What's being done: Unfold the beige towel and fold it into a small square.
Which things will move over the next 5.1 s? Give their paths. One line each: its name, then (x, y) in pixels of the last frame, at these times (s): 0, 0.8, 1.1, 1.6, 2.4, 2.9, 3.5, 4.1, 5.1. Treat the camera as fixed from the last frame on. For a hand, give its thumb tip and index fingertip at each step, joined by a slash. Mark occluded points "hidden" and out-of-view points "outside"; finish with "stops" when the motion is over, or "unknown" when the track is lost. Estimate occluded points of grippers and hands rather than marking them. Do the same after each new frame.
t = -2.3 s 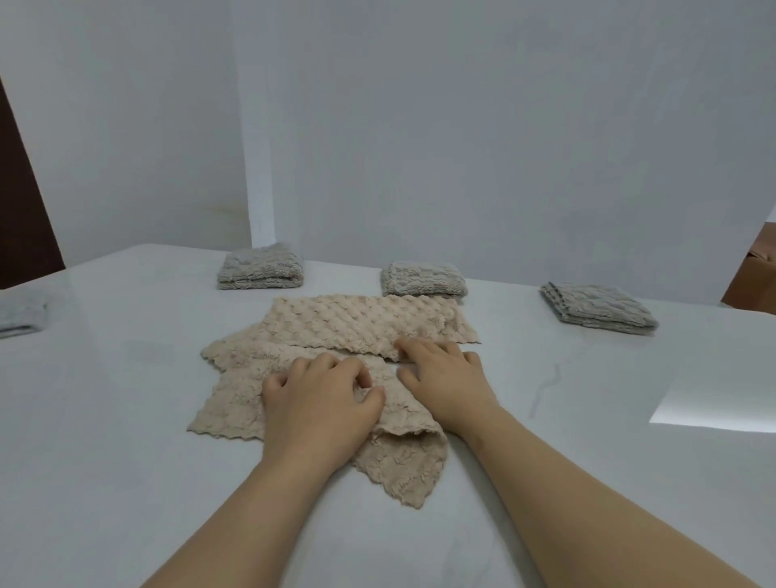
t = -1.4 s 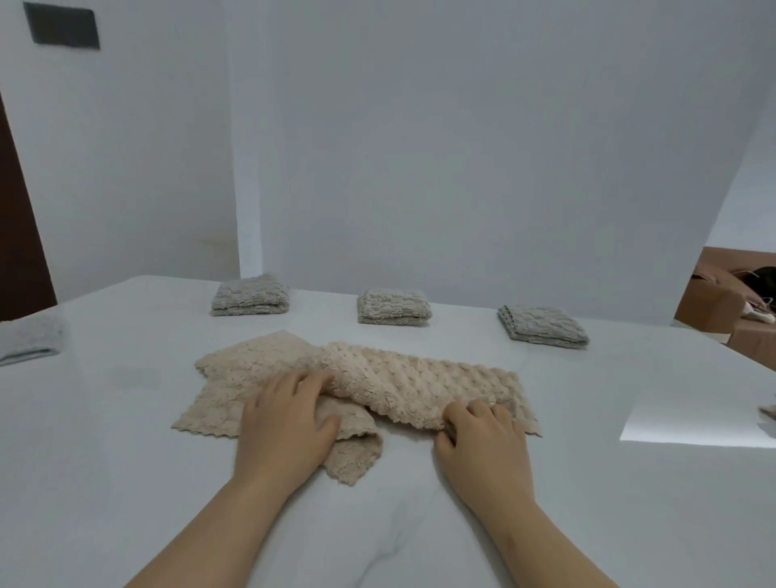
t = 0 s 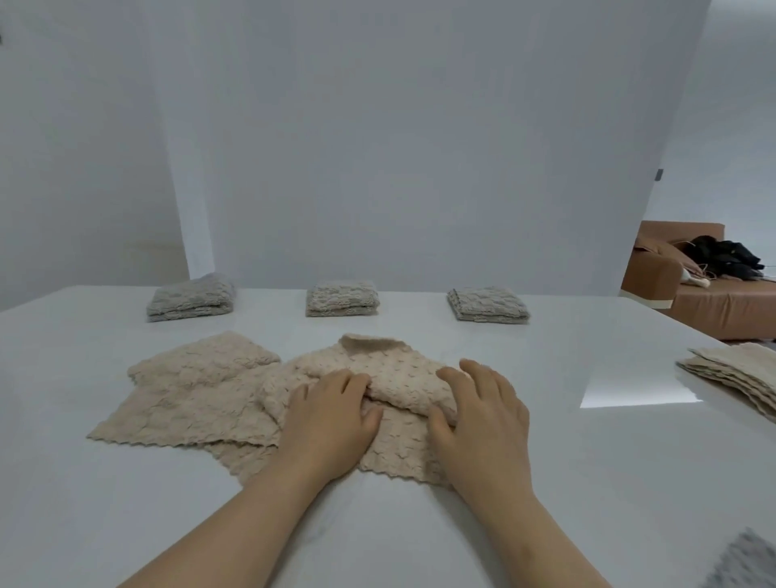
beige bubble-textured towel: (386, 400) (352, 446) (358, 444) (361, 437) (343, 411) (364, 420) (366, 415) (373, 423) (369, 408)
left hand: (381, 393)/(372, 366) (337, 433)/(306, 433) (343, 463)/(333, 408) (341, 465)/(334, 416) (333, 435)/(323, 398) (343, 442)/(345, 412) (263, 441)/(252, 404) (324, 481)/(331, 425) (262, 416)/(295, 382)
right hand: (433, 418)/(430, 386) (406, 404)/(399, 394) (414, 399)/(414, 427) (421, 383)/(429, 380) (353, 368)/(358, 354) (392, 449)/(395, 406) (347, 481)/(362, 421) (368, 499)/(369, 433) (437, 456)/(402, 414)

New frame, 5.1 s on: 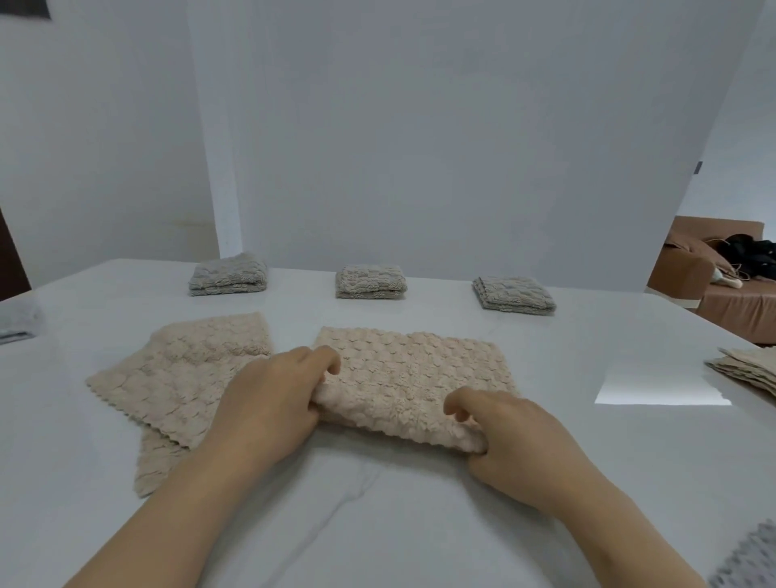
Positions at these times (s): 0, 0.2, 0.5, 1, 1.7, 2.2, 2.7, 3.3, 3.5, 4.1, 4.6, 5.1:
beige bubble-textured towel: (406, 386) (407, 383) (415, 391) (404, 423) (411, 444) (412, 437) (411, 447) (412, 441) (409, 440) (410, 447) (412, 415) (423, 408)
left hand: (308, 387)/(338, 357) (310, 379)/(326, 354) (315, 370)/(317, 382) (311, 399)/(298, 414) (318, 396)/(307, 409) (302, 360)/(305, 359) (306, 397)/(306, 386) (309, 375)/(308, 380) (303, 375)/(306, 365) (315, 376)/(311, 389) (296, 347)/(297, 342) (295, 355)/(291, 338)
right hand: (470, 433)/(437, 393) (496, 407)/(486, 378) (514, 381)/(509, 382) (502, 422)/(494, 428) (510, 419)/(493, 418) (529, 396)/(519, 379) (515, 409)/(509, 415) (519, 391)/(511, 391) (512, 391)/(501, 391) (511, 394)/(505, 398) (531, 360)/(533, 352) (552, 348)/(553, 335)

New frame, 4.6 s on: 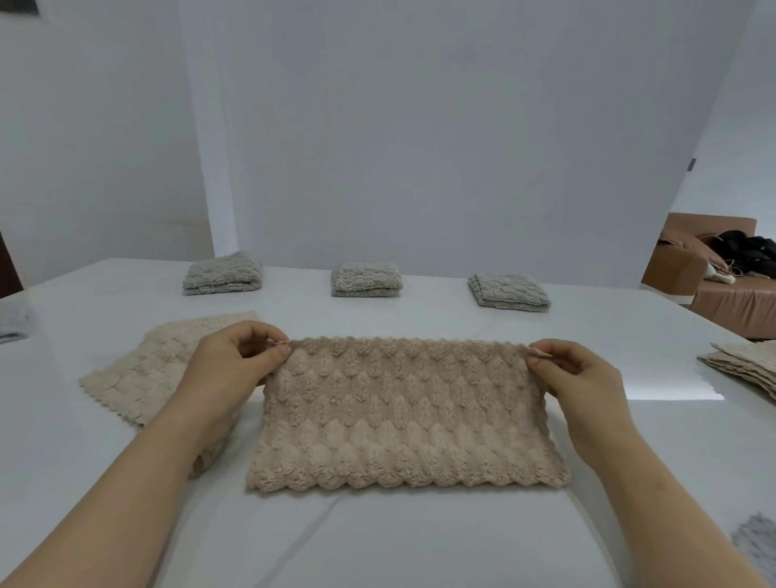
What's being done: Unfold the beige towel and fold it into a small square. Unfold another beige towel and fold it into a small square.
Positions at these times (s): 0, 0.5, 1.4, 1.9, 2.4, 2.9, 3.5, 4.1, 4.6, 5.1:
beige bubble-textured towel: (407, 412) (418, 405) (434, 422) (430, 417) (433, 407) (405, 414) (372, 409) (378, 411) (375, 410) (399, 510)
left hand: (290, 346)/(291, 341) (289, 353)/(284, 337) (382, 409)/(385, 364) (426, 434)/(425, 387) (444, 424)/(433, 381) (351, 356)/(358, 363) (324, 386)/(350, 361) (366, 395)/(356, 362) (357, 405)/(344, 374) (347, 518)/(350, 481)
right hand: (525, 357)/(528, 349) (546, 345)/(547, 331) (494, 415)/(525, 374) (518, 372)/(541, 365) (530, 392)/(532, 390) (442, 354)/(448, 341) (398, 392)/(399, 386) (395, 407)/(390, 374) (399, 422)/(399, 388) (453, 567)/(436, 518)

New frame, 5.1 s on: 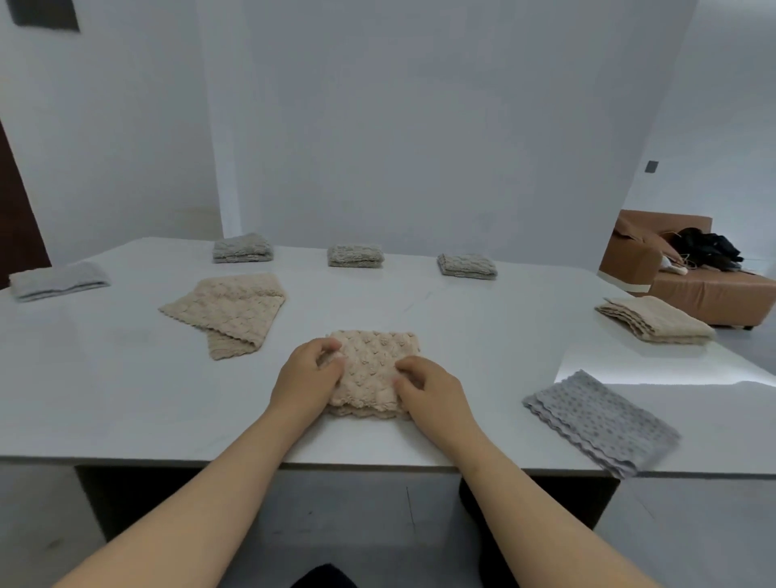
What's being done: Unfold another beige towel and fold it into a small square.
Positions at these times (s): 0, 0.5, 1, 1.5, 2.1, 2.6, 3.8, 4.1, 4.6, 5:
beige bubble-textured towel: (372, 371) (389, 402) (380, 418) (348, 378) stops
beige basket-weave towel: (233, 309) (233, 309) (233, 309) (235, 312) (240, 319) (244, 315) (262, 313) (269, 315) stops
left hand: (342, 355)/(343, 343) (356, 394)/(361, 386) (282, 356)/(287, 341) (201, 308)/(197, 300) (195, 278)/(198, 269) (239, 255)/(256, 263) (249, 290)/(249, 287) (222, 285)/(218, 287) (238, 298)/(234, 287) (260, 302)/(260, 290)
right hand: (396, 371)/(391, 359) (422, 411)/(415, 389) (362, 360)/(353, 348) (245, 323)/(259, 296) (258, 291)/(260, 281) (249, 275)/(252, 256) (287, 286)/(290, 291) (290, 283)/(298, 291) (279, 299)/(283, 288) (279, 300)/(281, 290)

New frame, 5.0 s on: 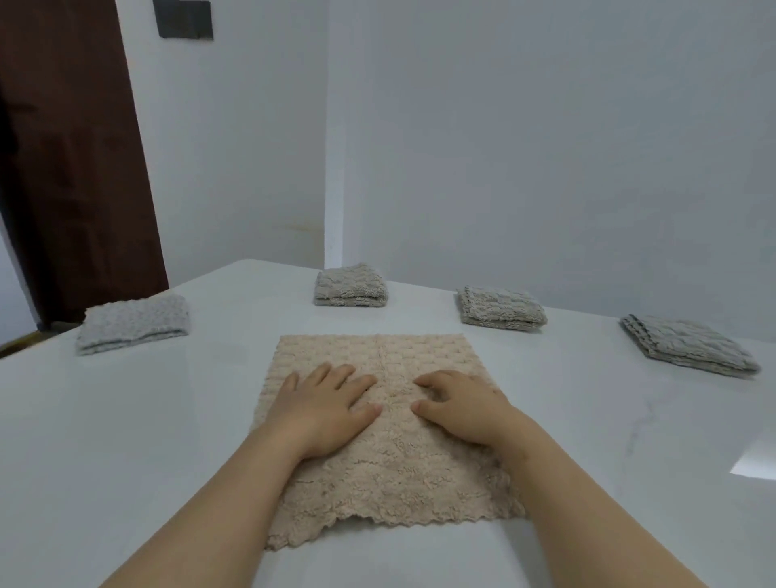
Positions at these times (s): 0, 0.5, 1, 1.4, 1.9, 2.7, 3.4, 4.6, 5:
beige basket-weave towel: (386, 418) (385, 429) (401, 436) (401, 429) (396, 420) (389, 402) (398, 425) (395, 445) (387, 442)
left hand: (379, 400)/(377, 369) (432, 498)/(408, 422) (395, 467)/(384, 456) (408, 551)/(392, 472) (410, 502)/(397, 437) (277, 375)/(275, 374) (279, 356)/(281, 362) (284, 374)/(286, 380) (281, 373)/(284, 375)
right hand: (408, 398)/(408, 371) (416, 454)/(416, 408) (413, 526)/(418, 480) (416, 483)/(412, 470) (427, 447)/(435, 459) (512, 408)/(537, 433) (531, 384)/(557, 411) (504, 406)/(525, 428) (506, 400)/(505, 413)

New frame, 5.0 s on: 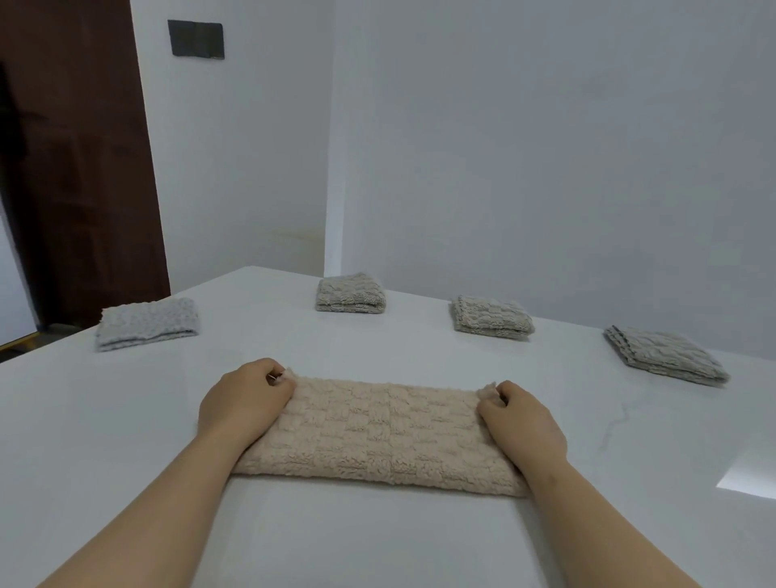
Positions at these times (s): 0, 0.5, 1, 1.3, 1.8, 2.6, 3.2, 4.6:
beige basket-weave towel: (383, 433) (386, 433) (387, 433) (386, 433) (387, 424) (379, 427) (381, 421) (404, 415)
left hand: (287, 371)/(290, 372) (294, 372)/(297, 371) (301, 373)/(300, 375) (312, 384)/(310, 377) (300, 345)/(294, 354) (293, 359)/(291, 365) (292, 350)/(286, 360) (415, 433)/(408, 387)
right hand: (492, 399)/(491, 411) (480, 398)/(473, 395) (475, 399)/(469, 398) (470, 394)/(470, 391) (479, 370)/(480, 366) (474, 396)/(470, 390) (487, 388)/(488, 389) (492, 389)/(501, 400)

